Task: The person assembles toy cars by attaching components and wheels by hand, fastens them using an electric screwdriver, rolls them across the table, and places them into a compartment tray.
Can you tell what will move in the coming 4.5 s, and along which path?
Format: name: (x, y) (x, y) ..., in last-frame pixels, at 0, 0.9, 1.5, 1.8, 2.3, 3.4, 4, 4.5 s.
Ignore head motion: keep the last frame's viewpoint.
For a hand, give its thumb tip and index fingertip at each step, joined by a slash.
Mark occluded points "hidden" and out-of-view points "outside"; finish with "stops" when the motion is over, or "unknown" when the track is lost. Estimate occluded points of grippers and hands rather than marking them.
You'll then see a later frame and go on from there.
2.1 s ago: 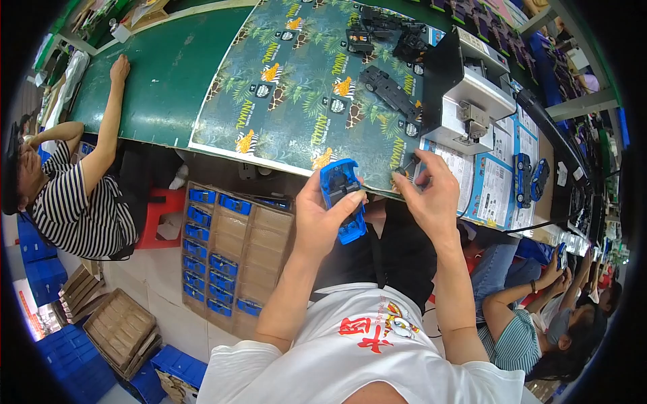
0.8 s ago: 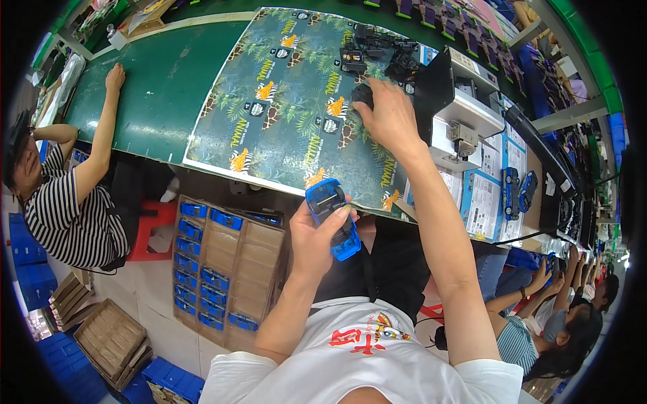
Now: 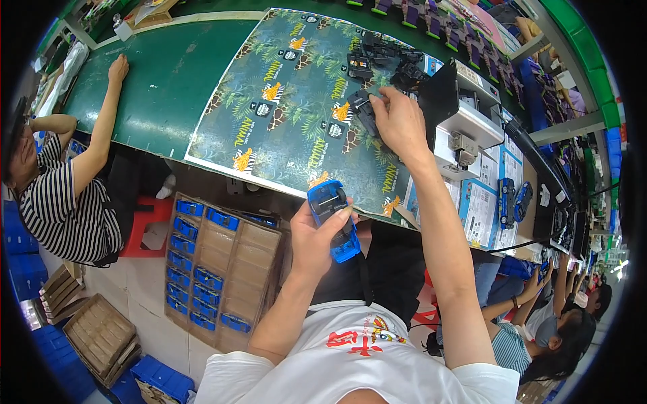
blue toy car body: (334, 220) (333, 215) (343, 208) (355, 215) (344, 223) (334, 233) (347, 250) (347, 251)
metal axle with black wheels: (329, 201) (326, 193) (337, 184) (352, 193) (340, 202) (329, 213) (348, 237) (348, 237)
metal axle with black wheels: hidden hidden (387, 168) (383, 184) (377, 193) (376, 201) (371, 222) (371, 224)
left hand: (346, 212)/(340, 195) (343, 205)/(336, 184) (352, 200)/(351, 174) (367, 211)/(367, 183) (355, 217)/(353, 193) (347, 230)/(344, 206) (360, 253)/(360, 225) (360, 253)/(358, 231)
right hand: (376, 100)/(382, 97) (359, 119)/(372, 92) (380, 187)/(390, 160) (383, 200)/(382, 183) (368, 204)/(371, 193) (377, 209)/(374, 206) (384, 224)/(371, 223) (383, 224)/(369, 224)

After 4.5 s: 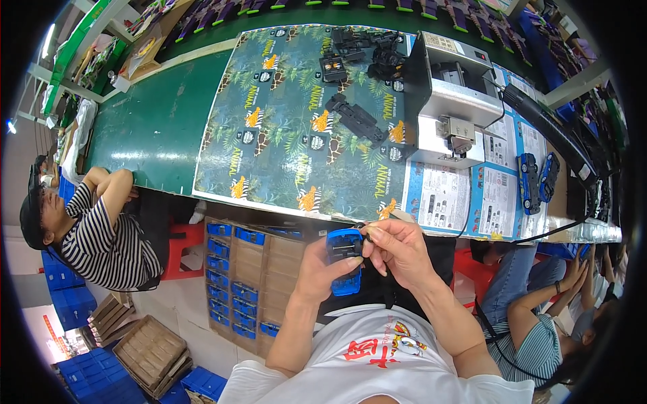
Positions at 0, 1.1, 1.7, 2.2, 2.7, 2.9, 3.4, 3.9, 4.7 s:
metal axle with black wheels: (345, 246) (345, 245) (346, 246) (347, 244) (335, 230) (334, 228) (331, 228) (332, 229) (338, 232)
metal axle with black wheels: (364, 231) (369, 231) (372, 233) (370, 235) (398, 178) (396, 176) (400, 177) (401, 176) (372, 223)
left hand: (357, 262)/(356, 239) (361, 261)/(358, 239) (362, 263)/(360, 238) (361, 262)/(359, 236) (348, 243)/(349, 221) (322, 232)/(345, 220) (302, 224)/(342, 219) (336, 237)/(344, 221) (350, 244)/(351, 227)
right hand: (376, 231)/(363, 231) (375, 223)/(365, 226) (380, 223)/(368, 228) (380, 225)/(367, 228) (397, 196)/(397, 180) (396, 199)/(404, 172) (394, 196)/(410, 164) (394, 198)/(408, 169) (371, 242)/(371, 208)

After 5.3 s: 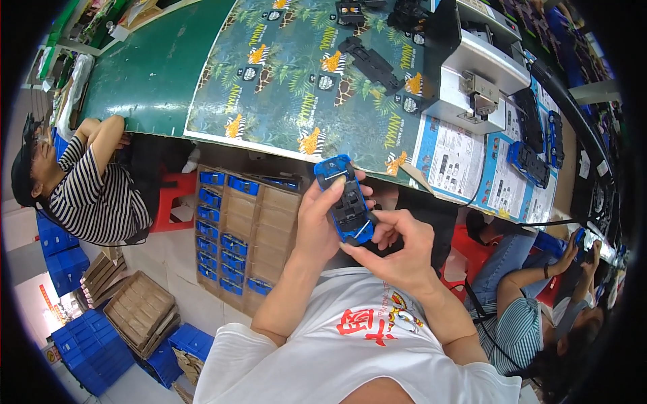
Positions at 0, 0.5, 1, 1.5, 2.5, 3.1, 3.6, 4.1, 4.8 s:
blue toy car body: (345, 200) (345, 200) (345, 200) (345, 200) (350, 197) (322, 199) (321, 199) (325, 198) (335, 201)
metal axle with black wheels: (336, 175) (331, 178) (333, 177) (333, 177) (338, 170) (309, 173) (308, 174) (313, 172) (324, 174)
metal axle with black wheels: (361, 229) (359, 223) (357, 223) (358, 222) (362, 221) (333, 221) (332, 220) (337, 221) (344, 224)
black toy car base plate: (371, 66) (371, 66) (371, 66) (371, 66) (371, 66) (369, 64) (373, 63) (372, 62) (374, 159)
left hand: (338, 183)/(350, 165) (331, 185)/(342, 163) (327, 184)/(343, 163) (326, 184)/(343, 162) (332, 178)/(349, 162) (289, 179)/(323, 160) (288, 180)/(319, 160) (289, 177)/(325, 159) (288, 172)/(340, 159)
right hand: (350, 246)/(375, 217) (345, 240)/(380, 220) (347, 244)/(379, 214) (346, 242)/(379, 213) (419, 178)/(428, 173) (368, 80)/(379, 60) (371, 77)/(387, 61) (371, 72)/(377, 62) (397, 171)/(382, 163)

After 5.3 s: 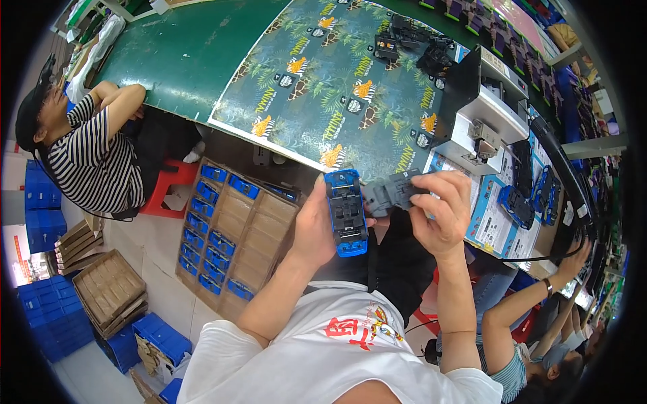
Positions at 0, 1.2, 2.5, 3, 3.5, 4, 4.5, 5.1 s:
blue toy car body: (347, 212) (355, 208) (358, 216) (363, 220) (366, 221) (362, 217) stops
metal axle with black wheels: (344, 187) (349, 182) (359, 189) hidden hidden hidden hidden hidden
black toy car base plate: (398, 192) (376, 204) (387, 215) (363, 229) (365, 225) (360, 222) (361, 219) (354, 221)
left hand: (313, 178)/(354, 175) (326, 179)/(357, 171) (324, 175)/(373, 180) (337, 182)/(381, 190) (351, 189)/(378, 189) (370, 205)/(373, 188) (369, 200)/(372, 187) (371, 207)/(370, 190)
right hand: (413, 199)/(419, 197) (389, 222)/(394, 219) (411, 214)/(415, 206) (390, 233)/(389, 227) (397, 224)/(394, 213) (377, 238)/(387, 222) (369, 249)/(368, 237) (369, 247)/(365, 237)

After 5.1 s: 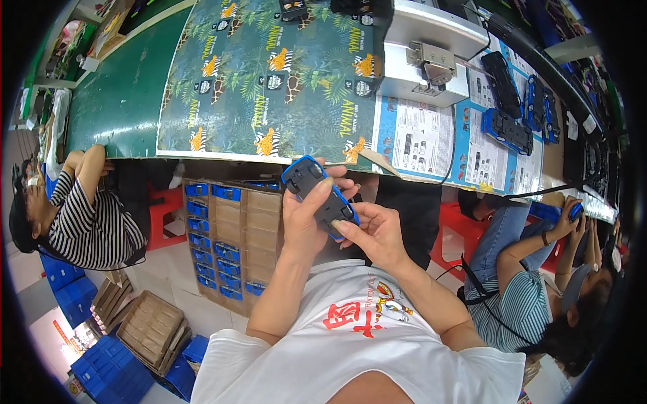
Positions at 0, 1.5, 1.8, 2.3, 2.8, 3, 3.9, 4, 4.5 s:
blue toy car body: (320, 197) (318, 201) (320, 201) (319, 200) (321, 198) (326, 195) (357, 213) (361, 214) (369, 208)
black toy car base plate: (320, 200) (317, 203) (319, 203) (317, 202) (321, 200) (327, 196) (358, 211) (361, 211) (369, 205)
left hand: (325, 183)/(322, 163) (329, 193)/(319, 166) (325, 189)/(321, 169) (318, 181)/(319, 169) (328, 182)/(323, 166) (338, 178)/(328, 163) (378, 205)/(371, 185) (380, 206)/(373, 185) (385, 202)/(380, 176)
right hand: (341, 225)/(337, 214) (335, 221)/(334, 207) (343, 225)/(337, 207) (347, 232)/(339, 219) (345, 228)/(338, 218) (345, 231)/(342, 216) (357, 186)/(345, 175) (359, 186)/(349, 176) (366, 184)/(358, 171)

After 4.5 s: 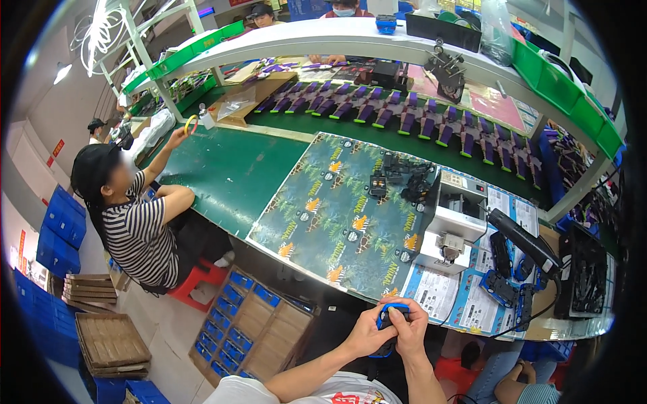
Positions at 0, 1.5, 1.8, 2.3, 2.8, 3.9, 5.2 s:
blue toy car body: (388, 328) (384, 296) (385, 296) (389, 296) stops
black toy car base plate: (389, 326) (384, 297) (385, 297) (389, 297) stops
black electric screwdriver: (524, 240) (499, 232) (501, 231) (500, 266) (465, 279) (462, 278) (448, 269)
left hand: (400, 327)/(401, 311) (392, 287)/(394, 284) (394, 285)/(395, 283) (400, 285)/(402, 279) (400, 289)/(402, 283) (403, 292)/(405, 285) (404, 293)/(406, 286)
right hand: (392, 311)/(389, 303) (478, 229)/(475, 210) (539, 252)/(462, 215) (550, 301)/(504, 235) (506, 336)/(467, 261) (496, 341)/(461, 267) (453, 287)/(445, 263)

